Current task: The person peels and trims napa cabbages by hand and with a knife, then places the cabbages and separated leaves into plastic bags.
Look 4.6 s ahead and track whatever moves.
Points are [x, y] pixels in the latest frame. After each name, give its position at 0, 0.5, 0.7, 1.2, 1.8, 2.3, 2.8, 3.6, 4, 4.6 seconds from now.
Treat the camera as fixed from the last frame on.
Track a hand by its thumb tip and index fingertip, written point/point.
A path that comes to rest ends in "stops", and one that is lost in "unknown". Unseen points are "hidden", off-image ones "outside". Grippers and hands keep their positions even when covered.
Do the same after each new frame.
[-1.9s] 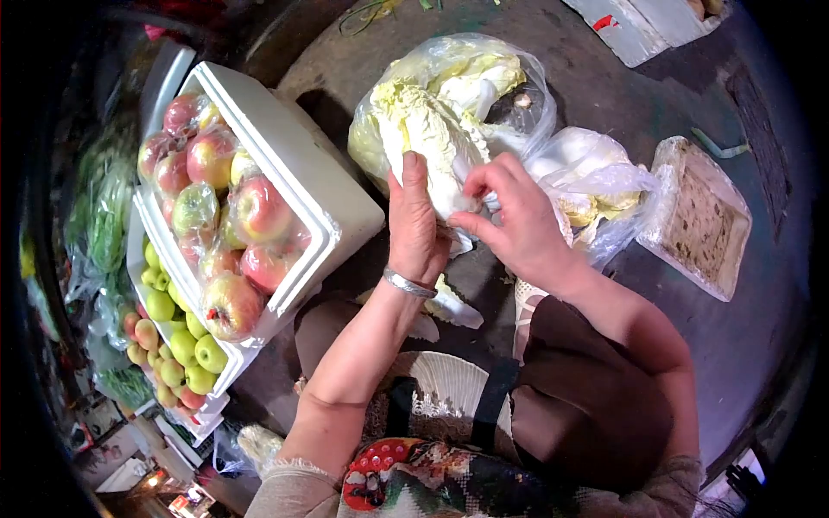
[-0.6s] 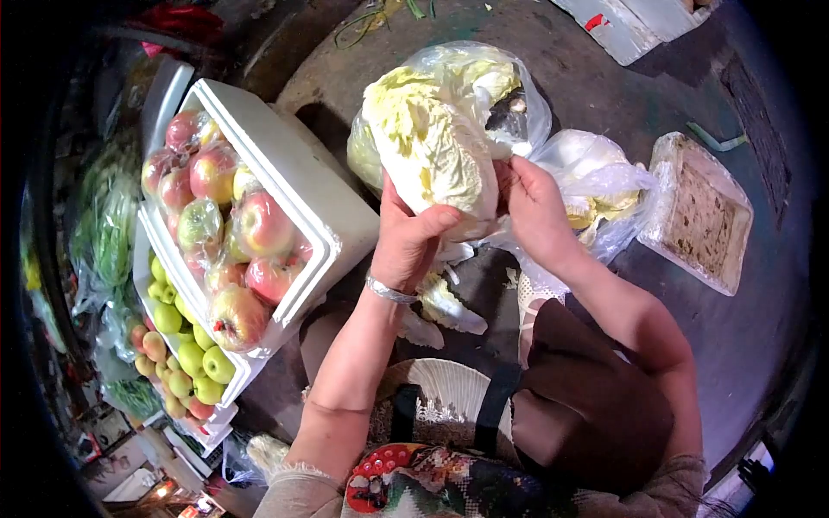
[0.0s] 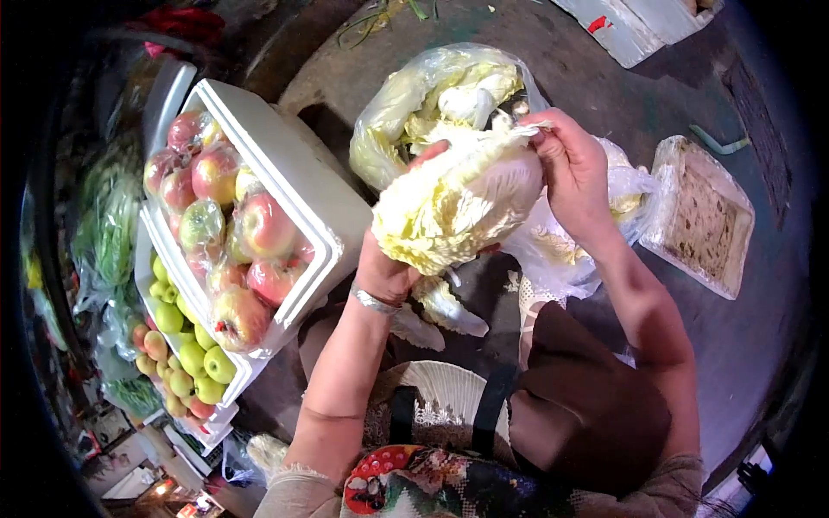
slender napa cabbage: [456, 201] [460, 247] [463, 246] [468, 259] [442, 261] [416, 257] [427, 261] [429, 253] [446, 250] [449, 256]
black-handled serrated knife: hidden hidden hidden hidden hidden hidden hidden [471, 167] [439, 214] [443, 222]
outer cabbage leaf: hidden [514, 197] [524, 191] [480, 179] [469, 171] [469, 171] [469, 171] [511, 102] [534, 66] [526, 153]
left hand: [417, 189]/[439, 154] [461, 223]/[456, 158] [471, 239]/[447, 153] [476, 254]/[460, 171] [410, 253]/[439, 204] [376, 228]/[429, 205] [378, 246]/[437, 222] [428, 252]/[428, 209] [446, 248]/[447, 213] [452, 249]/[456, 219]
right hand: [534, 134]/[524, 129] [510, 191]/[482, 159] [517, 204]/[484, 149] [502, 197]/[482, 190] [504, 152]/[493, 132] [479, 202]/[472, 191] [464, 198]/[474, 199] [488, 203]/[481, 175] [513, 239]/[495, 212] [512, 231]/[491, 211]

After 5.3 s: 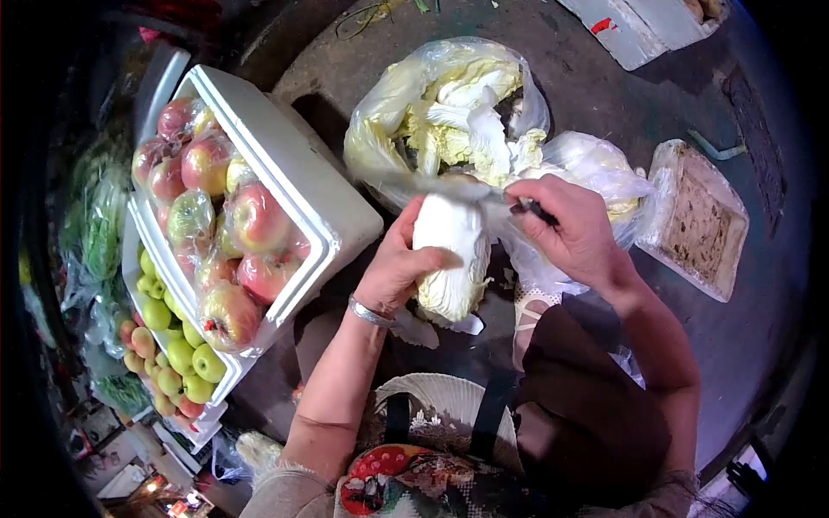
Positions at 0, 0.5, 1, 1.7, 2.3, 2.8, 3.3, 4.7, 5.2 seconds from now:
slender napa cabbage: [451, 253] [452, 258] [441, 248] [444, 280] [451, 295] [487, 241] [586, 254] [598, 205] [598, 205]
black-handled serrated knife: [460, 192] [432, 231] [529, 182] [456, 174] stops
left hand: [451, 258]/[451, 198] [472, 272]/[450, 212] [465, 283]/[437, 199] [390, 254]/[462, 218] [439, 249]/[484, 243] [483, 230]/[476, 187] [495, 211]/[496, 174] [470, 225]/[470, 198] [476, 233]/[473, 204]
right hand: [519, 223]/[515, 192] [513, 248]/[502, 218] [563, 200]/[567, 193] [486, 221]/[476, 189] [520, 251]/[504, 243] [531, 307]/[509, 270] [585, 261]/[583, 224] [542, 214]/[546, 211] [522, 239]/[531, 203]

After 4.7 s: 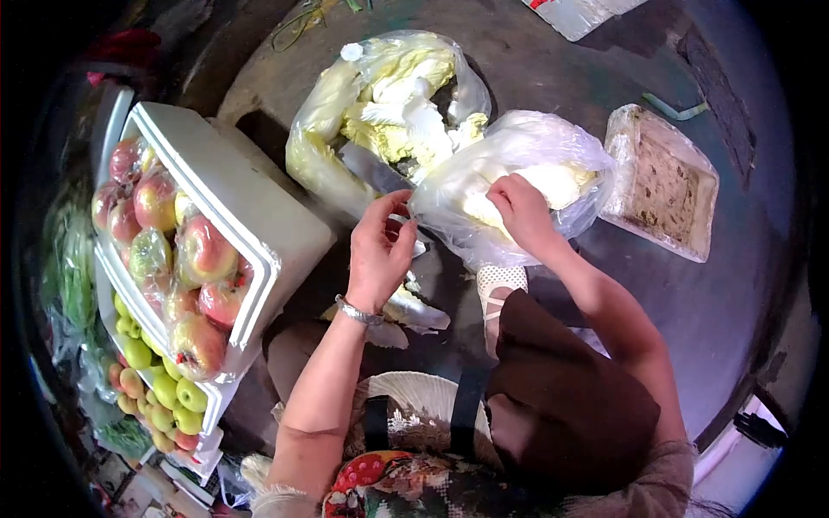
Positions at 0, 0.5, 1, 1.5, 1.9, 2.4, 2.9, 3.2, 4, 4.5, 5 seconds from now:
plastic bag of trimmed cabbages: [513, 184] [514, 186] [513, 185] [511, 187] [511, 185] [516, 186] [533, 190] [533, 188] [538, 188] [516, 190] [516, 190]
pale cabbage leaf: hidden hidden hidden hidden hidden hidden hidden hidden [500, 156] [438, 118] [487, 276]
left hand: [410, 223]/[407, 195] [417, 230]/[412, 201] [403, 224]/[408, 203] [402, 219]/[408, 200] [475, 257]/[497, 232] [456, 238]/[470, 202] [472, 223]/[486, 208] [466, 218]/[483, 201] [457, 178]/[459, 161] [455, 157]/[454, 171] [410, 275]/[429, 246]
right hand: [490, 200]/[494, 196] [472, 228]/[478, 190] [471, 231]/[481, 191] [478, 235]/[481, 212] [486, 233]/[485, 224] [493, 223]/[494, 216] [507, 218]/[500, 215] [510, 212]/[497, 212] [519, 225]/[512, 225] [500, 231]/[508, 194] [510, 219]/[511, 197]

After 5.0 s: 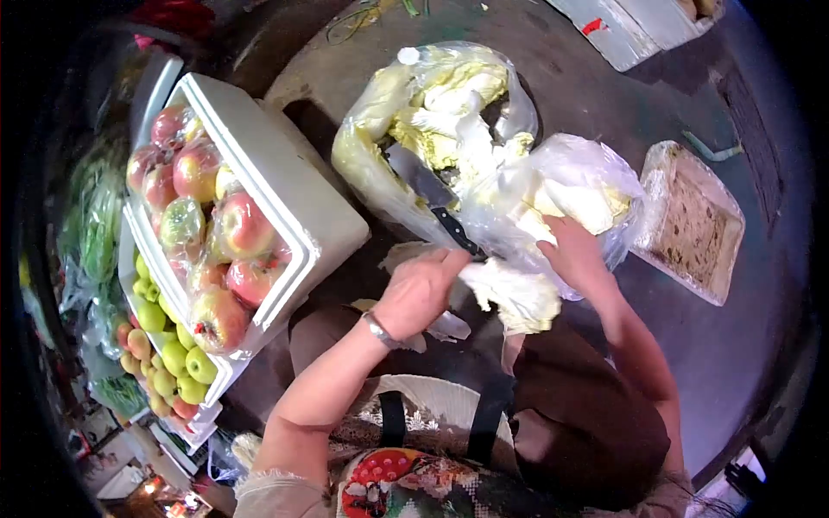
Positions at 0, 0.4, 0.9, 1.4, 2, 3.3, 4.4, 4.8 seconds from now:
plump napa cabbage: [460, 88] [460, 88] [466, 100] [463, 106] [424, 162] [429, 169] [414, 161] [475, 258]
pale cabbage leaf: [513, 293] [458, 284] [458, 284] [458, 284] [458, 284] [458, 284] [458, 284] hidden
left hand: [443, 281]/[466, 256] [335, 231]/[338, 195] [344, 240]/[344, 200] [344, 245]/[340, 201] [457, 241]/[440, 195] [384, 207]/[416, 174] [393, 233]/[403, 175] [427, 240]/[430, 183]
right hand: [544, 240]/[548, 219] [498, 129]/[498, 126] [460, 90]/[457, 94] [487, 89]/[475, 108] [462, 234]/[484, 144] [476, 255]/[501, 173] [471, 326]/[468, 291] [493, 261]/[485, 193]

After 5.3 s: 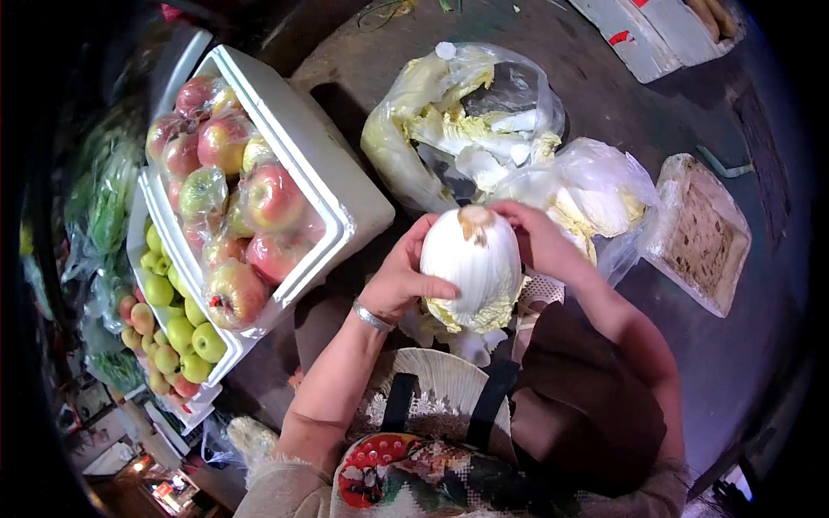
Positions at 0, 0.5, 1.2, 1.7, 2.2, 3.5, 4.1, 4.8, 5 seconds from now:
plump napa cabbage: [471, 267] [455, 286] [445, 295] [438, 287] [447, 293] [448, 297] [458, 287] [586, 226] [589, 231]
black-handled serrated knife: [453, 180] [453, 180] [453, 183] [492, 199] [454, 262] [450, 273] [495, 269] [460, 293] [460, 293]
plastic bag of trimmed cabbages: [583, 207] [583, 207] [583, 207] [583, 207] [583, 207] [583, 207] [583, 207] [601, 214] [602, 216]
left hand: [458, 297]/[458, 220] [449, 304]/[450, 237] [438, 304]/[432, 249] [445, 286]/[438, 245] [455, 295]/[450, 249] [464, 319]/[456, 277] [459, 301]/[449, 242] [537, 191]/[534, 200] [544, 195]/[540, 198]
right hand: [493, 234]/[482, 204] [486, 208]/[470, 194] [472, 223]/[478, 201] [505, 229]/[514, 223] [509, 290]/[513, 267] [505, 301]/[509, 280] [505, 286]/[496, 249] [583, 242]/[604, 195] [586, 234]/[602, 194]

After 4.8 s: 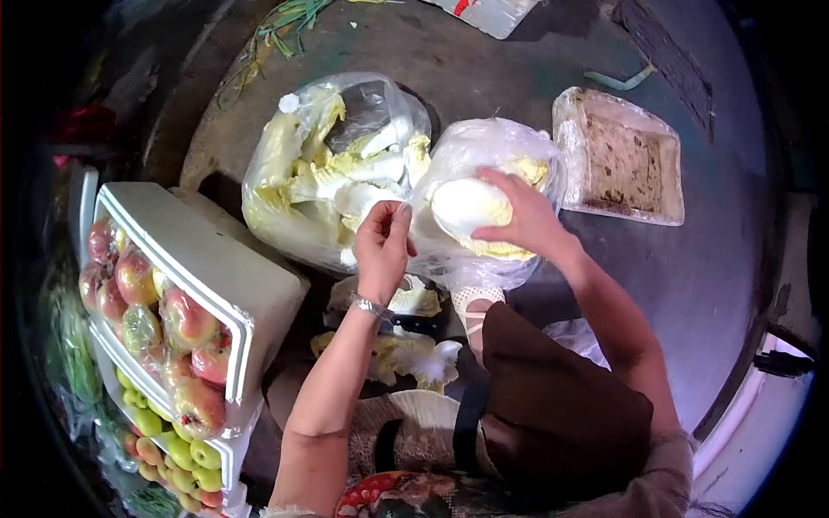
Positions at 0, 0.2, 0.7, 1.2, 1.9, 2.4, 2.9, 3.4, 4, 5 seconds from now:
plump napa cabbage: [479, 215] [482, 219] [476, 223] [473, 235] stops
loose-leafed napa cabbage: hidden hidden hidden [212, 191] [287, 125] [278, 140] [293, 138] [304, 156] [285, 196] [293, 331]
plastic bag of trimmed cabbages: [486, 198] [484, 202] [459, 215] stops
left hand: [407, 208]/[410, 216] [411, 211]/[410, 215] [333, 282]/[322, 247] [261, 301]/[229, 255] [264, 302]/[232, 262] [266, 305]/[228, 263] [265, 302]/[229, 262] [263, 305]/[230, 268] [339, 283]/[320, 242] [332, 296]/[315, 253]
right hand: [481, 234]/[484, 176] [477, 227]/[480, 177] [488, 209]/[492, 189] [350, 180]/[347, 180] [278, 171]/[267, 158] [287, 179]/[282, 173] [295, 151]/[287, 147] [314, 165]/[309, 158] [335, 182]/[321, 156] [345, 312]/[313, 233]

